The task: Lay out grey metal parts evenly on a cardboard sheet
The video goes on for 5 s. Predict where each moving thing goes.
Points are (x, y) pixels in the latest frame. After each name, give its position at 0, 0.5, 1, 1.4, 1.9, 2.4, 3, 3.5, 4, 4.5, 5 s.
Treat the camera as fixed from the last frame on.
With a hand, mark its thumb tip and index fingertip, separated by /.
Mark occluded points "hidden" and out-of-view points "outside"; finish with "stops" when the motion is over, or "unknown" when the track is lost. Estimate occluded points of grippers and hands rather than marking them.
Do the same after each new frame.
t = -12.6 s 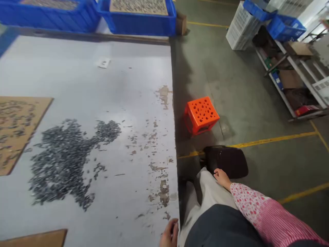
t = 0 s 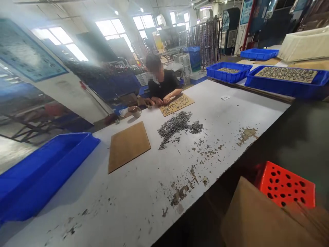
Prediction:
single brown cardboard sheet: hidden (181, 157) (91, 178) (55, 153) (194, 135) (222, 144) (212, 128) (216, 134) stops
stack of brown cardboard sheets: hidden (232, 216) (135, 168) stops
handful of small grey metal parts: hidden hidden hidden hidden hidden hidden hidden hidden hidden (179, 119) (188, 118)

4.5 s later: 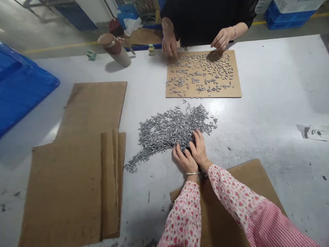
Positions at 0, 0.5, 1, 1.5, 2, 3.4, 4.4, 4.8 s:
handful of small grey metal parts: (187, 143) (203, 156) (243, 201) (248, 224) (254, 235) (258, 228) (242, 231) (247, 220)
left hand: (186, 149)/(179, 143) (193, 151)/(195, 146) (221, 184)/(230, 184) (202, 221)/(206, 221) (204, 230)/(210, 238) (264, 245)/(260, 237) (199, 221)/(193, 212) (233, 214)/(233, 210)
right hand: (192, 144)/(194, 132) (207, 149)/(206, 147) (253, 187)/(252, 185) (288, 222)/(285, 209) (286, 219)/(285, 212) (294, 244)/(289, 229) (243, 218)/(240, 204) (271, 208)/(272, 198)

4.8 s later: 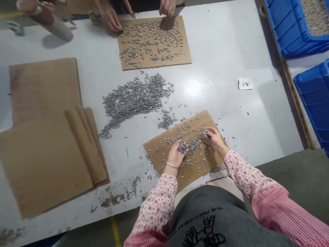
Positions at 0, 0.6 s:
handful of small grey metal parts: (189, 144) (198, 139)
left hand: (179, 142)/(180, 141) (193, 128)/(192, 128)
right hand: (204, 134)/(206, 130) (208, 127)/(208, 121)

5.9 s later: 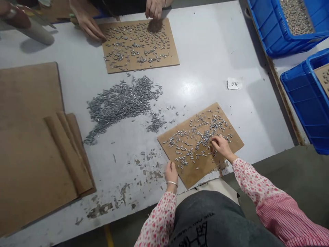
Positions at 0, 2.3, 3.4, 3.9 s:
left hand: (173, 163)/(173, 160) (169, 188)/(169, 192) unknown
right hand: (213, 141)/(211, 140) (209, 161)/(206, 163) (214, 164)/(211, 164) (221, 170)/(218, 169)

